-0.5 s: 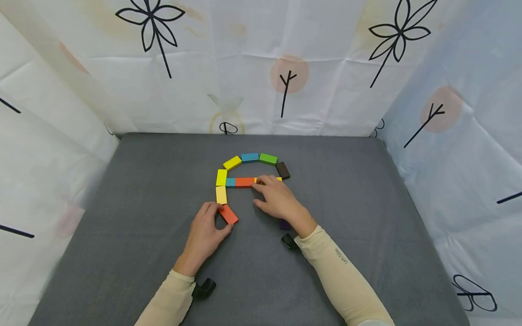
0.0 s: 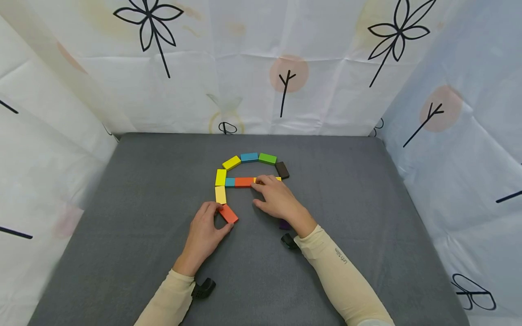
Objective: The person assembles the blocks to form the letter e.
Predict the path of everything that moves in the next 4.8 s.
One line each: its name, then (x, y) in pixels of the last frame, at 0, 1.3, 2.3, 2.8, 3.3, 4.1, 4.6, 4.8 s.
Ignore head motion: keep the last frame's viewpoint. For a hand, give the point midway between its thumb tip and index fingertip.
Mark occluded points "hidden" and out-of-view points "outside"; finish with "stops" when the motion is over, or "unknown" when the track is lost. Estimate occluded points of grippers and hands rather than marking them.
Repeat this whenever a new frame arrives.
long purple block: hidden hidden (279, 202) (279, 202) (279, 201) (275, 200) (261, 209) (257, 212)
left hand: (225, 219) (225, 219) (215, 228) (218, 226) stops
right hand: (250, 193) (251, 191) (295, 172) (278, 197) (276, 203) (271, 202) (256, 210) (253, 213)

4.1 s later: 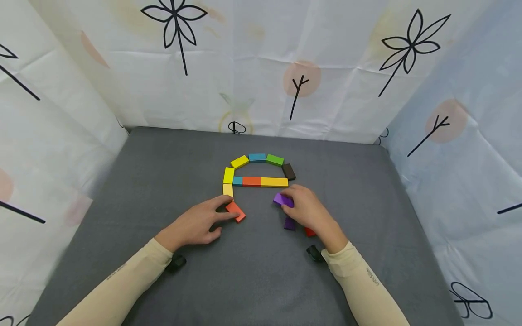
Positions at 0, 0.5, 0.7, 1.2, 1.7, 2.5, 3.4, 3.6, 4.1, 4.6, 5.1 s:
long purple block: (284, 200) (270, 208) (266, 210) (259, 217) stops
right hand: (279, 202) (265, 209) (262, 211) (254, 219) (251, 223) (251, 223) (252, 221) (259, 212) (284, 203) (289, 220) (285, 224)

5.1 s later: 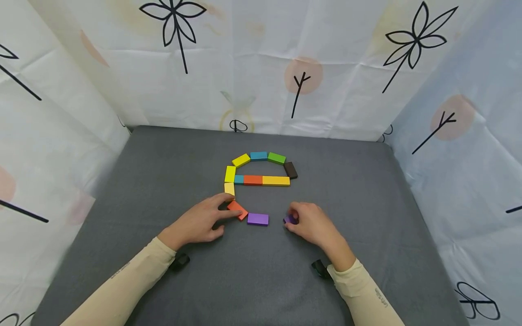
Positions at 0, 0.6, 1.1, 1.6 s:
small purple square block: (290, 219) (288, 218) (285, 215) (279, 216)
right hand: (286, 223) (284, 221) (280, 218) (274, 220)

